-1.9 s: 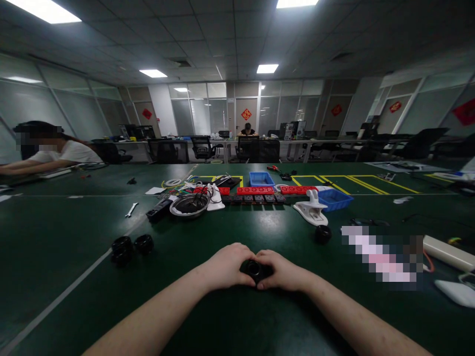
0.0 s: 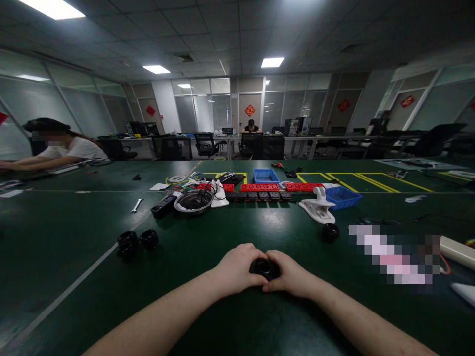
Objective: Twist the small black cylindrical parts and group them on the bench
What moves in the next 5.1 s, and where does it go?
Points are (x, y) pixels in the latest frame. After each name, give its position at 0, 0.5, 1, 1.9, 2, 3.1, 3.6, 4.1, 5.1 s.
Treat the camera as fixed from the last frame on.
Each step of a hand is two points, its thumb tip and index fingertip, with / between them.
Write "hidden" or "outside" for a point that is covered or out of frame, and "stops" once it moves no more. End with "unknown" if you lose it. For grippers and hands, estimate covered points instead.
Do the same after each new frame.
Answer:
right hand: (264, 291)/(265, 270) (261, 292)/(259, 264) (269, 294)/(260, 273) (257, 281)/(266, 269) (258, 285)/(263, 265) (268, 292)/(266, 273) (259, 292)/(264, 269) (268, 296)/(261, 279) (266, 298)/(259, 271)

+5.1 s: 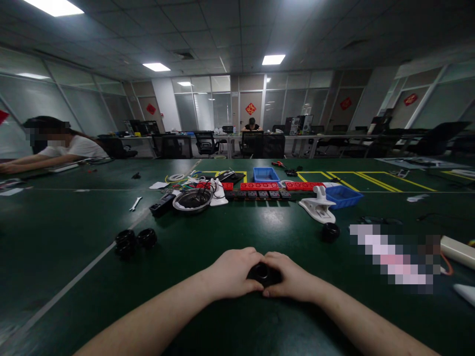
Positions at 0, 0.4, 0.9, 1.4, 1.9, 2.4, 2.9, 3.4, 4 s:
black cylindrical threaded part: (263, 274) (265, 276) (264, 276) (262, 268) (262, 266) (263, 264) (261, 258) (268, 267) (269, 266)
left hand: (262, 291)/(268, 268) (264, 292)/(272, 269) (264, 294)/(271, 270) (266, 285)/(261, 262) (266, 289)/(266, 257) (266, 280)/(265, 258) (264, 267)/(260, 250) (270, 282)/(271, 260) (270, 280)/(268, 259)
right hand: (264, 298)/(257, 271) (266, 296)/(258, 274) (267, 297)/(260, 277) (255, 288)/(268, 271) (268, 288)/(259, 264) (269, 285)/(264, 268) (259, 272)/(266, 258) (276, 289)/(261, 266) (271, 285)/(269, 270)

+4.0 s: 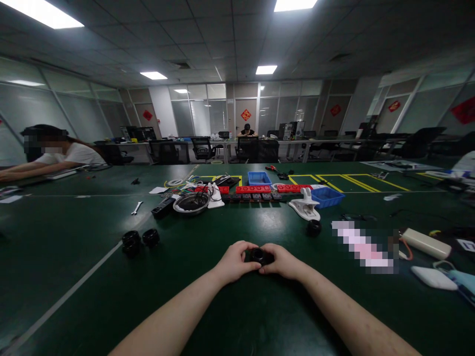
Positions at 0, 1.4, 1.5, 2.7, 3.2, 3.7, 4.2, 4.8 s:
left hand: (260, 267)/(259, 250) (231, 248)/(243, 234) (232, 249)/(243, 234) (258, 264)/(259, 248) (258, 261)/(255, 247) (258, 268)/(260, 253) (259, 270)/(262, 252) (258, 265)/(257, 249)
right hand: (261, 272)/(260, 260) (259, 251)/(257, 254) (260, 251)/(258, 254) (261, 268)/(256, 256) (253, 264)/(263, 257) (264, 274)/(258, 261) (263, 276)/(258, 264) (256, 267)/(264, 258)

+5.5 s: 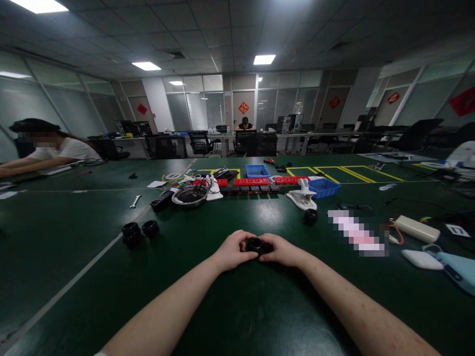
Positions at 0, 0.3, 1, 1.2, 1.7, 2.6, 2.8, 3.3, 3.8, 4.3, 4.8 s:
right hand: (261, 260)/(254, 248) (258, 259)/(259, 247) (259, 259)/(254, 245) (259, 260)/(255, 246) (258, 258)/(260, 246) (261, 260)/(254, 246) (261, 259)/(256, 248) (258, 259)/(258, 248) (255, 252)/(260, 244) (262, 261)/(252, 247) (262, 262)/(257, 249)

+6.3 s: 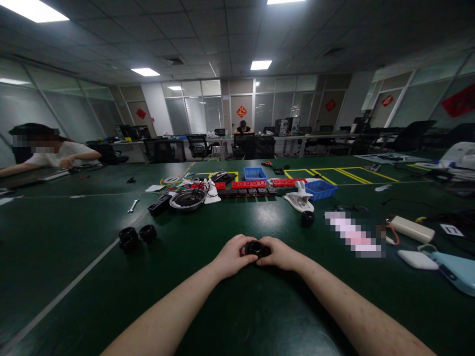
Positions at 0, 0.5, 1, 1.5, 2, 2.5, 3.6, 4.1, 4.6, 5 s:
right hand: (258, 264)/(256, 254) (253, 255)/(259, 249) (258, 263)/(254, 252) (260, 264)/(256, 255) (260, 265)/(257, 252) (254, 255)/(258, 247) (256, 262)/(259, 251) (253, 260)/(251, 243) (256, 261)/(253, 247) (260, 261)/(252, 250)

